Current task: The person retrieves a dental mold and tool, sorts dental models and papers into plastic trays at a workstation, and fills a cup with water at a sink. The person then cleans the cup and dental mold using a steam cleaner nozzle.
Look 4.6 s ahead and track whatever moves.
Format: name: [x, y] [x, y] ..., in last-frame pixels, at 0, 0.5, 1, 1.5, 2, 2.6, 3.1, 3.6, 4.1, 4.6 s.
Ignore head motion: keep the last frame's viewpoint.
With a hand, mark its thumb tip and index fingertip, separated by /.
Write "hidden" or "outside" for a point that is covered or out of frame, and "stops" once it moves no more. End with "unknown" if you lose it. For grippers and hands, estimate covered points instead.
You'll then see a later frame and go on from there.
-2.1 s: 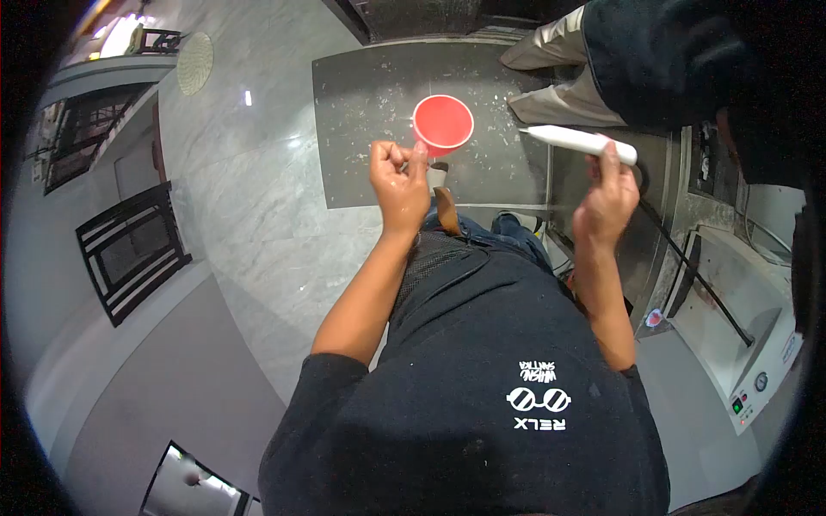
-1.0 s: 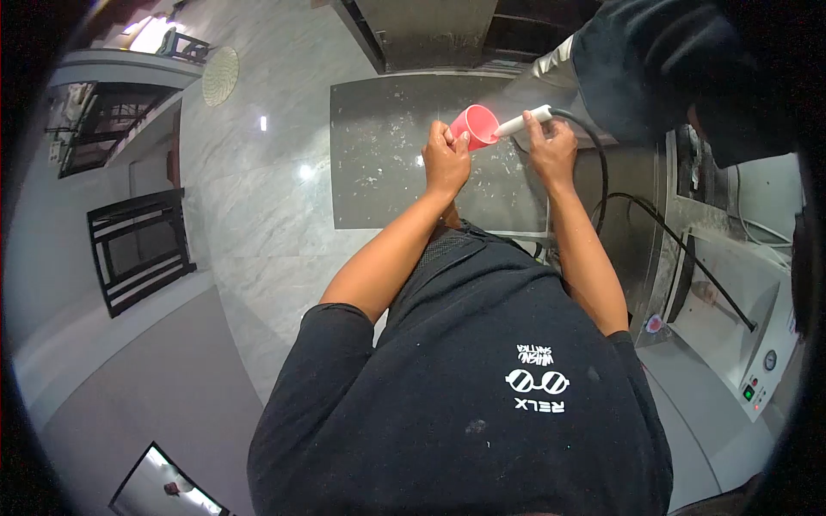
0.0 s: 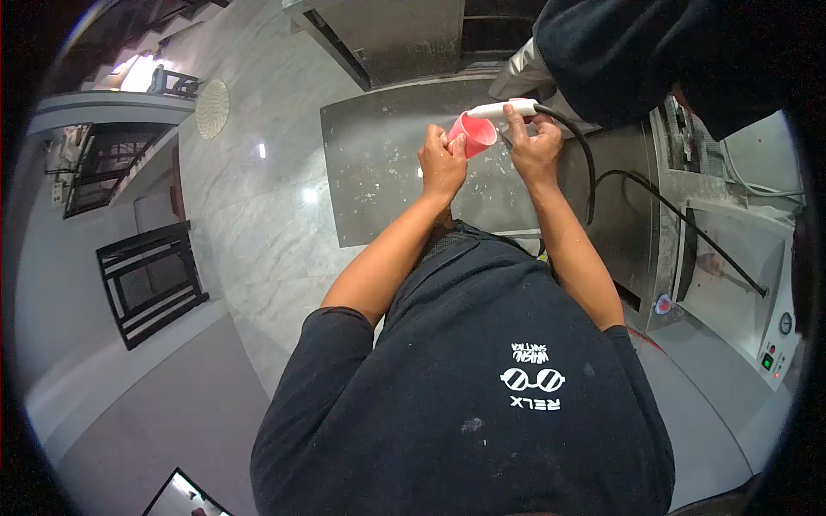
pink plastic cup with handle: [472, 135] [468, 132] [455, 124] [445, 118] [442, 121] [437, 117] [446, 116] [446, 114] [462, 113] [472, 114]
left hand: [462, 134]/[445, 138] [454, 133]/[439, 139] [442, 125]/[428, 138] [435, 121]/[421, 134] [433, 122]/[421, 134] [430, 123]/[418, 126] [449, 128]/[433, 129] [450, 128]/[438, 129] [457, 133]/[445, 135] [463, 136]/[450, 140]
right hand: [509, 105]/[515, 104] [512, 98]/[520, 101] [517, 99]/[527, 105] [510, 104]/[521, 111] [498, 109]/[508, 113] [495, 108]/[508, 113] [493, 108]/[501, 104] [493, 108]/[504, 105] [499, 103]/[509, 107] [493, 107]/[507, 104]

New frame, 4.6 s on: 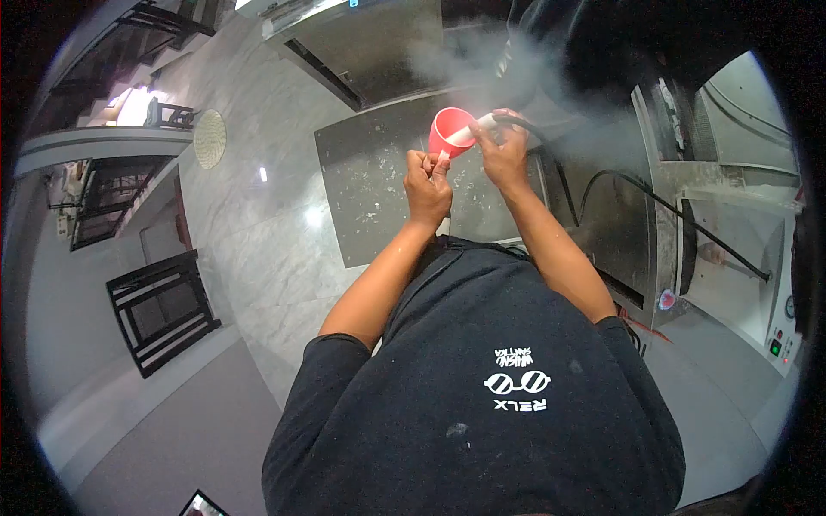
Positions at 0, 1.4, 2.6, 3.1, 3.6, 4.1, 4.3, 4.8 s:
pink plastic cup with handle: [452, 133] [452, 133] [500, 108] [614, 100] [587, 38] outside outside outside
white steam nozzle with black hose: [474, 128] [496, 125] [724, 280] [722, 280] [707, 280] hidden hidden hidden
left hand: [445, 156]/[433, 161] [440, 149]/[427, 151] [486, 113]/[465, 114] [594, 112]/[567, 97] [562, 36]/[527, 27] outside unknown
right hand: [471, 124]/[485, 119] [494, 121]/[509, 122] [730, 285]/[728, 287] [727, 273]/[726, 280] [712, 273]/[716, 278] [679, 134]/[679, 139] [692, 41]/[683, 32] [659, 53]/[656, 56]

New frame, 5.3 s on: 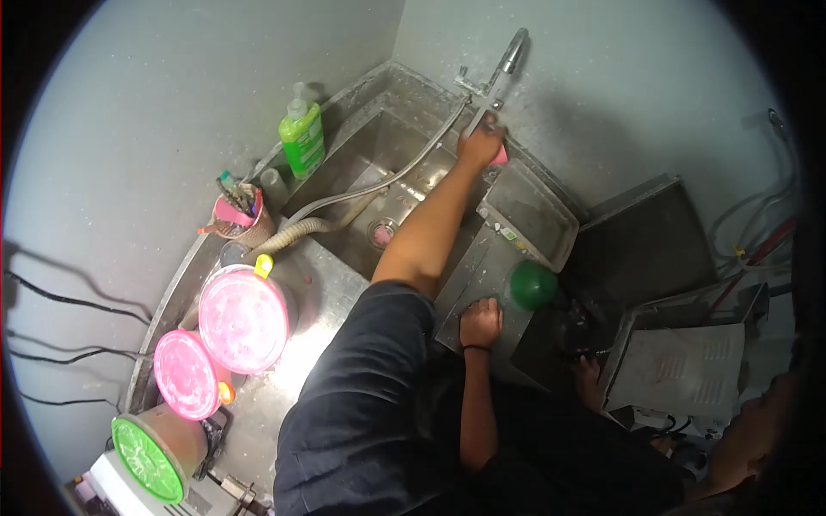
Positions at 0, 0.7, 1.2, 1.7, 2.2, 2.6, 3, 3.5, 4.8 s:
pink plastic cup with handle: [498, 155] [428, 212] [433, 237] [424, 267] [515, 164] [520, 155] [475, 158] [499, 174] [366, 197]
left hand: [489, 129]/[483, 116] [403, 178]/[404, 202] [409, 213]/[413, 217] [434, 243]/[431, 239] [518, 134]/[521, 141] [518, 123]/[523, 129] [492, 134]/[490, 93] [504, 143]/[477, 107] [424, 192]/[421, 178]
right hand: [498, 303]/[494, 310] [495, 300]/[486, 308] [498, 300]/[489, 308] [523, 309]/[515, 318] [603, 315]/[602, 306] [607, 318]/[606, 309] [613, 316]/[610, 307] [620, 314]/[615, 306] [554, 450]/[551, 446]

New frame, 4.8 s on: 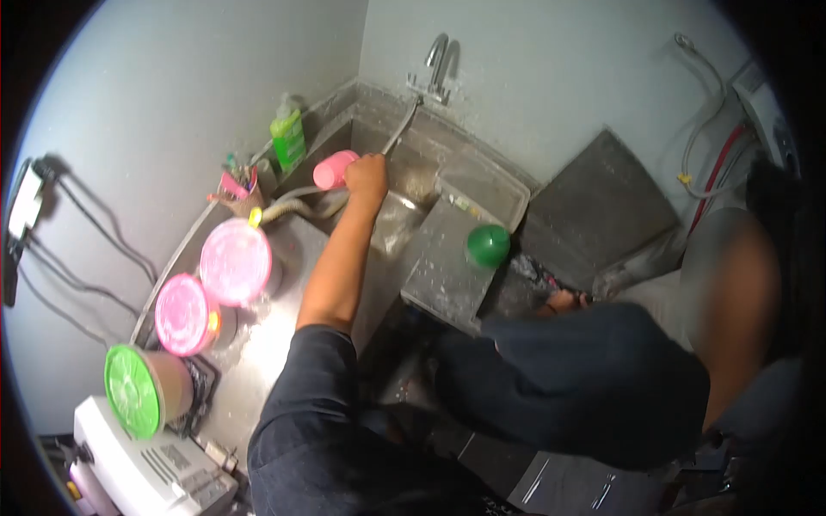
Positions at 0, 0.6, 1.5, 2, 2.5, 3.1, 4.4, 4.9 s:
pink plastic cup with handle: [334, 170] [403, 495] [619, 474] [636, 442] [623, 420] [625, 407] stops
white steam nozzle with black hose: hidden hidden hidden hidden hidden hidden [663, 443] outside
blue and pink dental mold: hidden [616, 413] [616, 413] [614, 413] [589, 459] outside outside outside
left hand: [378, 163]/[376, 155] [410, 479]/[412, 470] [620, 467]/[624, 463] [609, 418]/[609, 406] [589, 456]/[577, 457] outside outside outside
right hand: [544, 417]/[541, 414] outside [615, 486]/[628, 466] [635, 452]/[642, 435] [623, 430]/[634, 414] [635, 432]/[641, 422] [668, 441]/[666, 437] outside

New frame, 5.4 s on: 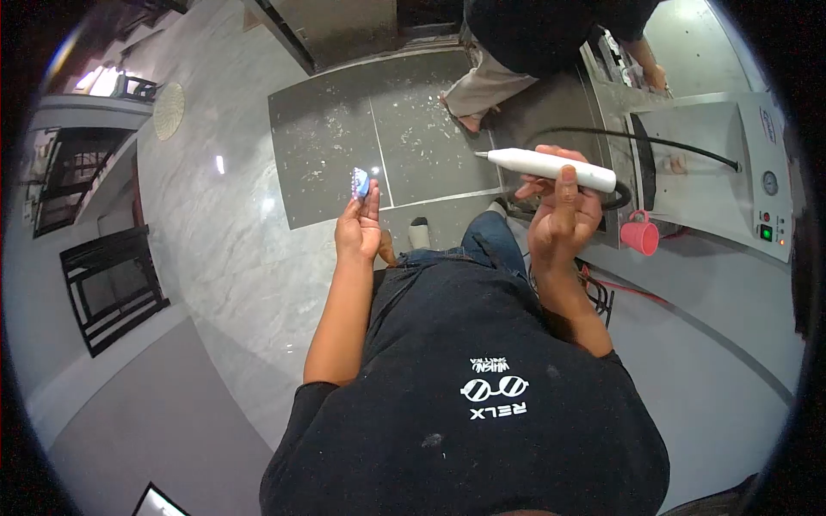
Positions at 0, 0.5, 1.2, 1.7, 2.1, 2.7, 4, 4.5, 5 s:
white steam nozzle with black hose: [551, 168] [519, 170] [453, 195] [456, 201] [460, 202] [485, 203] [481, 202] [481, 207] [489, 211]
blue and pink dental mold: [360, 183] [361, 196] [381, 195] [394, 196] [395, 197] [398, 193] [404, 200] [404, 204] [407, 207]
left hand: [358, 194]/[363, 182] [367, 206]/[371, 191] [395, 204]/[392, 191] [403, 202]/[404, 194] [404, 204]/[405, 196] [403, 201]/[398, 200] [406, 199]/[405, 194] stops
right hand: [567, 164]/[553, 146] [534, 166]/[522, 147] [452, 193]/[447, 179] [452, 200]/[448, 184] [456, 202]/[452, 186] [485, 202]/[478, 185] [486, 199]/[478, 184] [486, 203]/[479, 188] [493, 208]/[486, 192]

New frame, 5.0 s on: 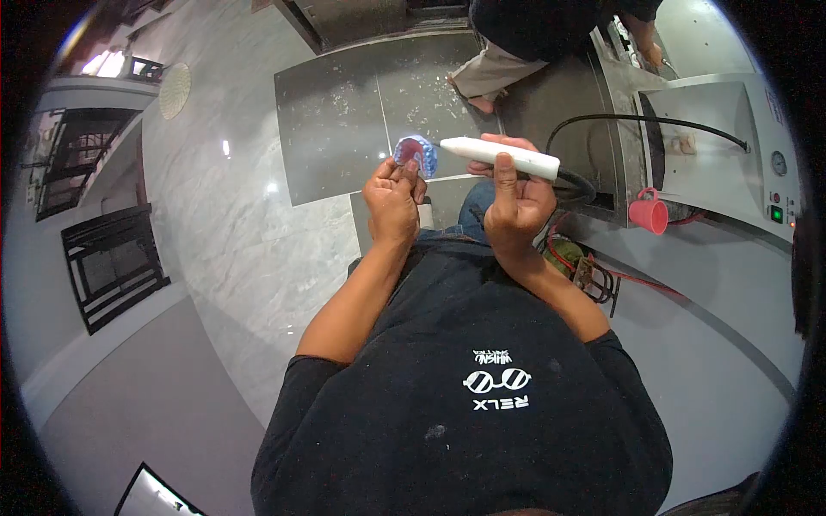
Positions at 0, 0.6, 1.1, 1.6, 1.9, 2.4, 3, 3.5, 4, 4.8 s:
white steam nozzle with black hose: [499, 156] [513, 162] [503, 164] [510, 164] [509, 162] [527, 156] [530, 162] [527, 165] [524, 160] [532, 156]
blue and pink dental mold: [416, 156] [427, 160] [423, 157] [425, 157] [430, 159] [422, 165] [449, 155] [444, 154] [443, 155] [428, 163]
left hand: [415, 156]/[414, 153] [424, 157]/[431, 151] [413, 153]/[421, 145] [414, 153]/[419, 149] [420, 155]/[423, 151] [418, 157]/[422, 148] [447, 158]/[455, 148] [439, 158]/[448, 148] [448, 160]/[445, 149] [428, 153]/[428, 138]
right hand: [504, 152]/[496, 138] [518, 158]/[510, 144] [507, 161]/[505, 145] [514, 160]/[507, 145] [512, 159]/[508, 144] [536, 151]/[522, 139] [537, 157]/[526, 147] [534, 158]/[522, 149] [530, 154]/[520, 143] [538, 150]/[528, 139]

